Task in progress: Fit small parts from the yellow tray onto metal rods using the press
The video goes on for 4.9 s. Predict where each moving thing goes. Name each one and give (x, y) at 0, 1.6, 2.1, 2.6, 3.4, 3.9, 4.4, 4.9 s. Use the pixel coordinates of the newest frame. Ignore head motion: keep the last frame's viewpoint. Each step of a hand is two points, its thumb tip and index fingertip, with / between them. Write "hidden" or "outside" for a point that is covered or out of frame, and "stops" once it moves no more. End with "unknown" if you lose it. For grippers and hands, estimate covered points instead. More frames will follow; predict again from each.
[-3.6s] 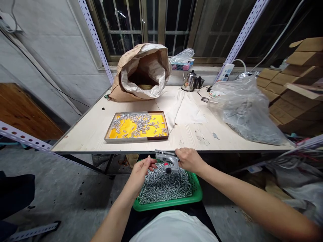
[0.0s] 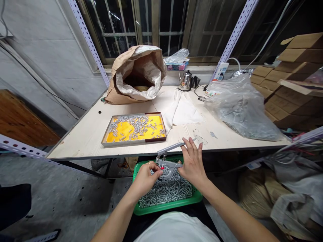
grey metal hand press pliers: (170, 162) hidden hidden (181, 166) (172, 159) (170, 161) (170, 162) (170, 154)
left hand: (163, 171)/(161, 175) (167, 184)/(162, 193) (143, 155)/(143, 154) (128, 127)/(125, 124) (158, 157)/(156, 159) (164, 171)/(161, 172) (163, 173)/(160, 173) (153, 160)/(155, 159)

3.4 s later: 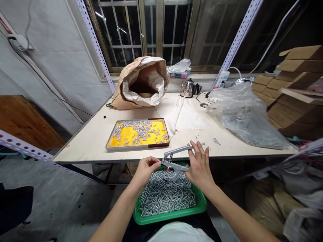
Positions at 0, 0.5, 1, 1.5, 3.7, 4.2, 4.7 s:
left hand: (162, 163)/(160, 165) (168, 177)/(164, 178) (167, 179)/(164, 179) (157, 165)/(159, 165) (135, 130)/(136, 131) (138, 128)/(136, 126) (141, 134)/(140, 137)
right hand: (191, 165)/(186, 149) (188, 170)/(184, 152) (188, 169)/(183, 154) (181, 161)/(182, 159) unknown

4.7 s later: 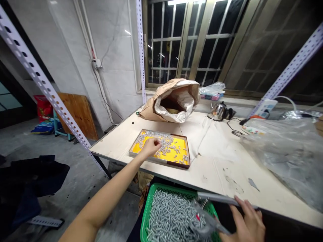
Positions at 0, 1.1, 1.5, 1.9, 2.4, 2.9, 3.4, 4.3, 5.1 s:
grey metal hand press pliers: hidden (189, 200) (189, 200) (189, 199) (190, 198) (189, 197) (189, 197) (185, 195) (191, 202)
left hand: (163, 146)/(161, 148) (179, 212)/(177, 216) (179, 211)/(177, 217) (180, 209)/(178, 216) (181, 207)/(180, 211) (181, 206)/(179, 211) (181, 209)/(179, 212) (177, 193)/(177, 207) (176, 207)/(173, 214)

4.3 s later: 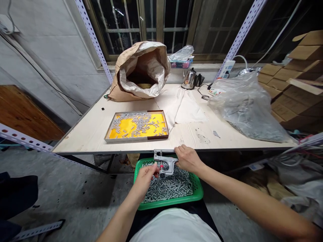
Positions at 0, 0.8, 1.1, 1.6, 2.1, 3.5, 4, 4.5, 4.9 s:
grey metal hand press pliers: (168, 161) (171, 165) (187, 164) (189, 167) (182, 165) (170, 161) (171, 159) (167, 163) (180, 165)
left hand: (158, 163)/(161, 173) (159, 173)/(157, 180) (158, 177)/(158, 178) (136, 117)/(134, 115) (132, 127)/(131, 125) (161, 172)/(156, 150) (150, 158)/(146, 151) (163, 174)/(160, 178) (153, 181)/(154, 187)
right hand: (175, 158)/(177, 154) (183, 162)/(182, 148) (194, 161)/(195, 150) (195, 164)/(199, 154) (189, 163)/(190, 153) (181, 162)/(179, 144) (181, 159)/(180, 158) (175, 155)/(176, 149) (189, 162)/(190, 148)

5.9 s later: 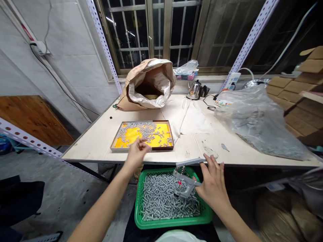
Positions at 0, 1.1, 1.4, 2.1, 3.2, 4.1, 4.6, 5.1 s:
grey metal hand press pliers: (188, 178) (179, 175) (180, 175) (180, 178) (175, 171) hidden hidden (188, 174)
left hand: (149, 146)/(147, 141) (170, 182)/(169, 165) (171, 184)/(170, 164) (170, 188)/(169, 163) (168, 178)/(166, 184) (165, 192)/(164, 196) (139, 131)/(139, 132) (145, 132)/(144, 133)
right hand: (196, 175)/(198, 163) (192, 175)/(191, 158) (193, 178)/(192, 160) (192, 180)/(192, 163) (184, 169)/(185, 165) unknown

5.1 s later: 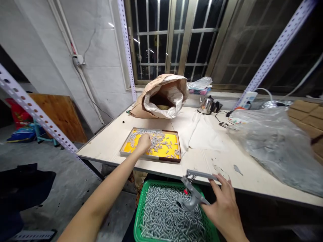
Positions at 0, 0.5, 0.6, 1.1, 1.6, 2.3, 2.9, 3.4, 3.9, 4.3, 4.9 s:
grey metal hand press pliers: (196, 190) (186, 181) (185, 181) (185, 184) (183, 187) (181, 182) (182, 192) (195, 209) (193, 192) (187, 189) (186, 194)
left hand: (154, 139)/(153, 140) (175, 184)/(167, 171) (174, 184)/(166, 170) (173, 191)/(169, 172) (173, 194)/(169, 171) (166, 178)/(167, 180) (167, 190)/(166, 197) (150, 134)/(150, 133) (162, 164)/(161, 165) (176, 192)/(172, 196) (173, 204)/(171, 204)
right hand: (205, 193)/(208, 178) (194, 182)/(197, 167) (194, 184)/(197, 168) (194, 187)/(197, 172) (193, 188)/(195, 173) (190, 181)/(194, 180) (193, 193)/(194, 179) (208, 212)/(205, 196) (201, 195)/(207, 182) (207, 194)/(201, 176) (204, 201)/(200, 178)

